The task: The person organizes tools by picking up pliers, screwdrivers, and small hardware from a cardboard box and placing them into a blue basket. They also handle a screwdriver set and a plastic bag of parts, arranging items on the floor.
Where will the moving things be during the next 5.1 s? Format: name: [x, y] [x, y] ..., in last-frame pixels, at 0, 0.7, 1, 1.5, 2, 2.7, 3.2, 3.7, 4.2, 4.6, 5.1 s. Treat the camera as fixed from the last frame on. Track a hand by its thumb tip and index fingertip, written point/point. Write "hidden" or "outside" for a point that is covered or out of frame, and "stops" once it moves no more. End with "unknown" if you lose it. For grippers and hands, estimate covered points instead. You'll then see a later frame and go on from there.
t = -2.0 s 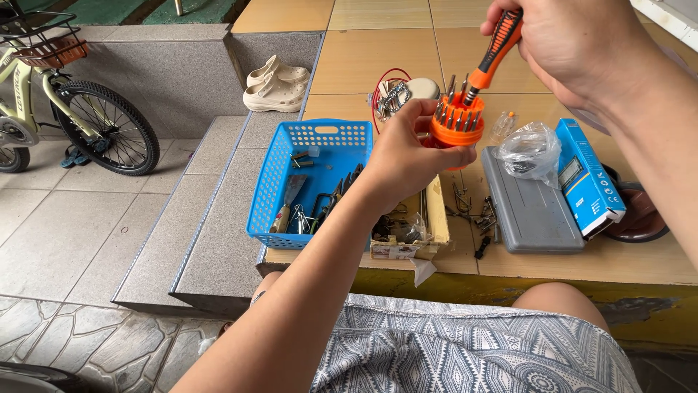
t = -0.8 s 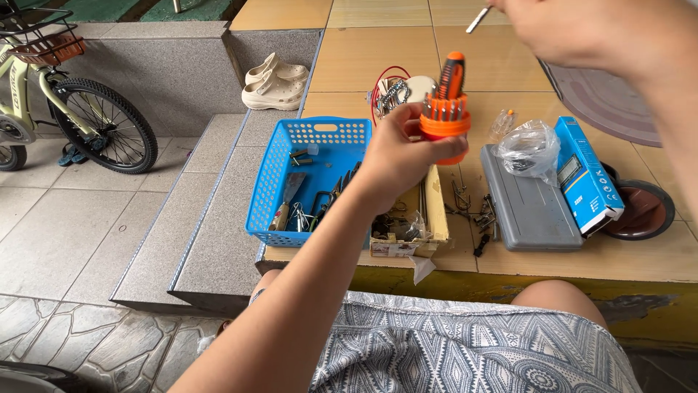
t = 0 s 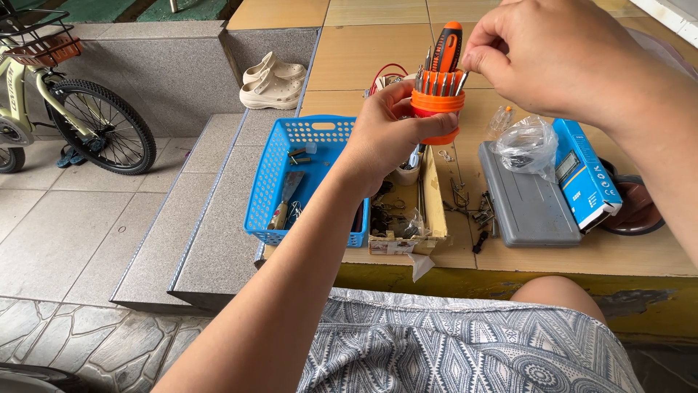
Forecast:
orange screwdriver bit holder: [437, 107] [429, 110] [438, 110] [423, 104] [427, 100] [416, 99] [406, 122] [420, 157] [423, 162] [421, 164] [414, 165]
orange and black screwdriver handle: [447, 48] [443, 54] [470, 47] [418, 46] [432, 32] [414, 45] [404, 87] [425, 132] [432, 139] [424, 139] [421, 145]
small steel screwdriver bit: hidden hidden [443, 80] [464, 52] [450, 72] hidden hidden hidden hidden hidden hidden
left hand: [456, 120]/[448, 93] [453, 123]/[423, 86] [461, 133]/[421, 89] [431, 106]/[434, 101] [438, 106]/[440, 87] [430, 107]/[425, 79] [418, 136]/[403, 103] [432, 170]/[416, 140] [434, 178]/[419, 145] [434, 176]/[416, 145] [430, 179]/[408, 150]
right hand: [474, 63]/[485, 60] [471, 52]/[466, 40] [445, 75]/[449, 59] [477, 34]/[474, 37] [463, 56]/[468, 53] [472, 51]/[457, 33] [505, 98]/[501, 95] [479, 184]/[469, 178] [470, 198]/[471, 195] [460, 209]/[463, 205] [419, 176]/[411, 151]

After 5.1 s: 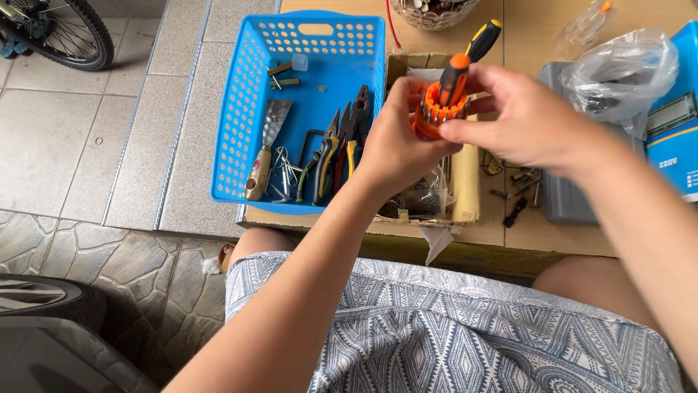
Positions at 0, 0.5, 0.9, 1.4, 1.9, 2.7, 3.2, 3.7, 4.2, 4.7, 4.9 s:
orange screwdriver bit holder: [441, 114] [425, 130] [465, 100] [469, 86] [493, 48] [525, 79] [499, 101] [409, 126] [316, 76] [343, 78] [354, 80]
orange and black screwdriver handle: [454, 80] [426, 101] [474, 69] [475, 53] outside outside outside [456, 12] hidden hidden hidden
clear plastic cover with orange tip: [582, 31] [585, 33] [586, 34] [589, 12] outside outside outside [445, 44] [309, 43] [338, 57] [351, 57]
left hand: [462, 137]/[433, 87] [440, 155]/[421, 97] [474, 126]/[457, 65] [480, 113]/[463, 50] [517, 81]/outside [571, 123]/[528, 54] [547, 130]/[514, 77] [453, 149]/[421, 108] [343, 93]/[295, 47] [347, 91]/[332, 49] [346, 96]/[336, 48]
right hand: [446, 134]/[437, 89] [567, 42]/[562, 25] [593, 44]/[606, 10] [589, 15]/outside outside outside outside [402, 57]/outside [428, 63]/[437, 27] [472, 116]/[473, 97] [483, 93]/[484, 77]

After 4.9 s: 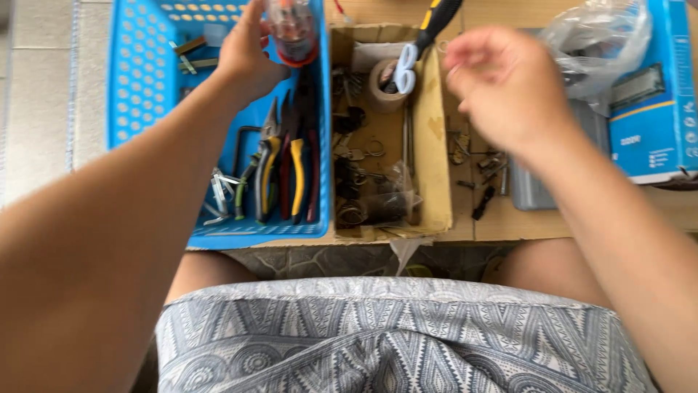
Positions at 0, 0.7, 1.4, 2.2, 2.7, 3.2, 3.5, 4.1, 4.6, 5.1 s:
black and yellow screwdriver: [438, 15] [329, 91] [223, 165] [236, 160] [222, 166] [232, 180] stops
black hex key: [242, 135] [242, 135] [242, 135] [242, 135] hidden hidden hidden [231, 102] [233, 68] [233, 67]
left hand: [289, 68]/[270, 5] [244, 136]/[238, 117] [246, 155]/[236, 160] [248, 150]/[237, 135] [219, 155]/[206, 132] [221, 152]/[206, 130] [230, 151]/[207, 128] [223, 67]/[200, 68] [181, 77]/[208, 82] [263, 60]/[261, 64]

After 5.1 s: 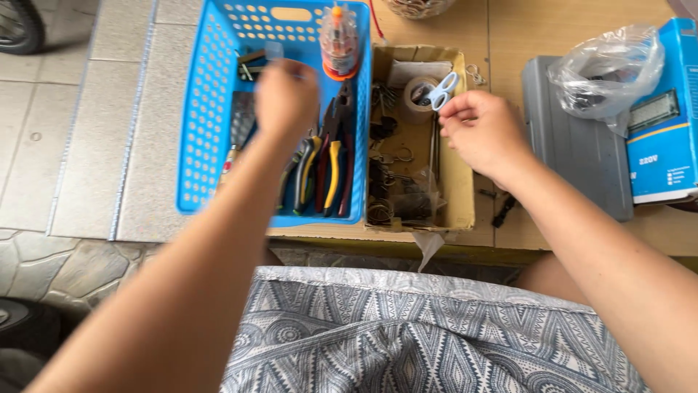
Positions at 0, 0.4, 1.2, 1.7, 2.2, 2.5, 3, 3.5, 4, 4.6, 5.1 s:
thin metal hook: hidden hidden hidden hidden hidden hidden [492, 161] [479, 149] [512, 148] [508, 118] [508, 118]
left hand: [304, 71]/[302, 74] [382, 145]/[379, 140] [377, 156]/[380, 139] [381, 161]/[381, 143] [379, 163]/[380, 151] [380, 160]/[381, 150] [407, 154]/[417, 143] [441, 181]/[447, 169] [444, 166]/[449, 158] [425, 170]/[432, 161] [428, 169]/[436, 161]
right hand: [443, 123]/[439, 117] [407, 143]/[394, 123] [401, 148]/[398, 126] [394, 136]/[398, 127] [403, 126]/[402, 120] [401, 123]/[399, 120] [527, 136]/[523, 128] [496, 172]/[488, 167] [515, 144]/[513, 137] [481, 210]/[480, 195] [456, 209]/[459, 201]

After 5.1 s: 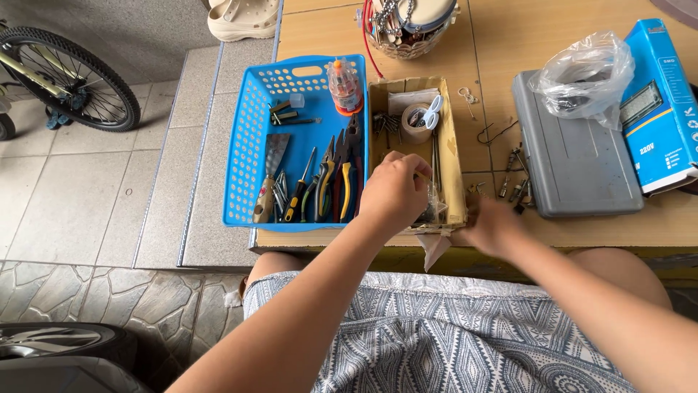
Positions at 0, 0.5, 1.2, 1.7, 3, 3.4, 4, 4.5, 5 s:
small metal bolts: hidden hidden hidden [513, 155] [479, 122] [410, 128] hidden hidden hidden
left hand: [417, 181]/[425, 175] [414, 174]/[421, 168] [400, 164]/[407, 157] [396, 165]/[402, 155] [393, 166]/[399, 158] [387, 165]/[392, 156] [410, 160]/[418, 152] [431, 165]/[439, 159] [415, 165]/[424, 161]
right hand: [465, 221]/[469, 213] [472, 160]/[473, 148] [491, 169]/[495, 156] [507, 162]/[509, 151] [489, 111]/[473, 112] [427, 97]/[408, 117] [567, 108]/[558, 108] [515, 180]/[521, 161] [510, 170]/[516, 151]

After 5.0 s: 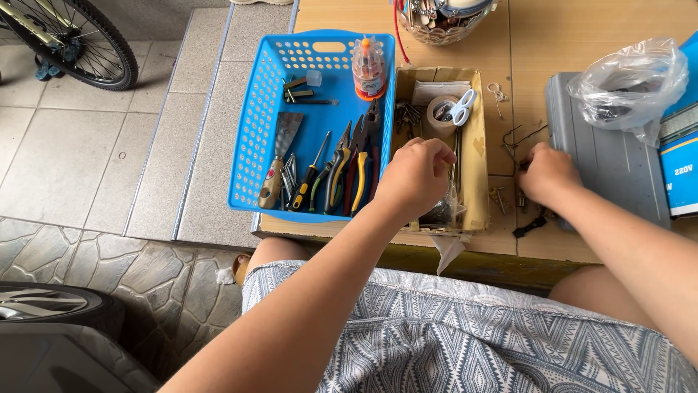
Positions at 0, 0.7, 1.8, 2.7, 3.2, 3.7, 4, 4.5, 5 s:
small dark metal hardware pieces: [523, 167] [471, 120] [437, 119] hidden hidden hidden hidden hidden hidden
brass combination padlock: [498, 200] [498, 200] [498, 200] [498, 200] [512, 193] [523, 162] [493, 157] [461, 169] [479, 172]
left hand: [437, 164]/[446, 162] [467, 110]/[469, 116] [405, 156]/[412, 149] [440, 153]/[448, 151] [422, 193]/[432, 188] [425, 204]/[447, 201] [420, 188]/[434, 181] [419, 186]/[417, 183] [445, 182]/[447, 177]
right hand: [527, 177]/[535, 158] [480, 119]/[473, 112] [437, 111]/[445, 101] [513, 200]/[515, 193] [515, 203]/[519, 196] [522, 167]/[519, 169] [499, 160]/[493, 163] [469, 174]/[466, 175] [477, 171]/[476, 162]

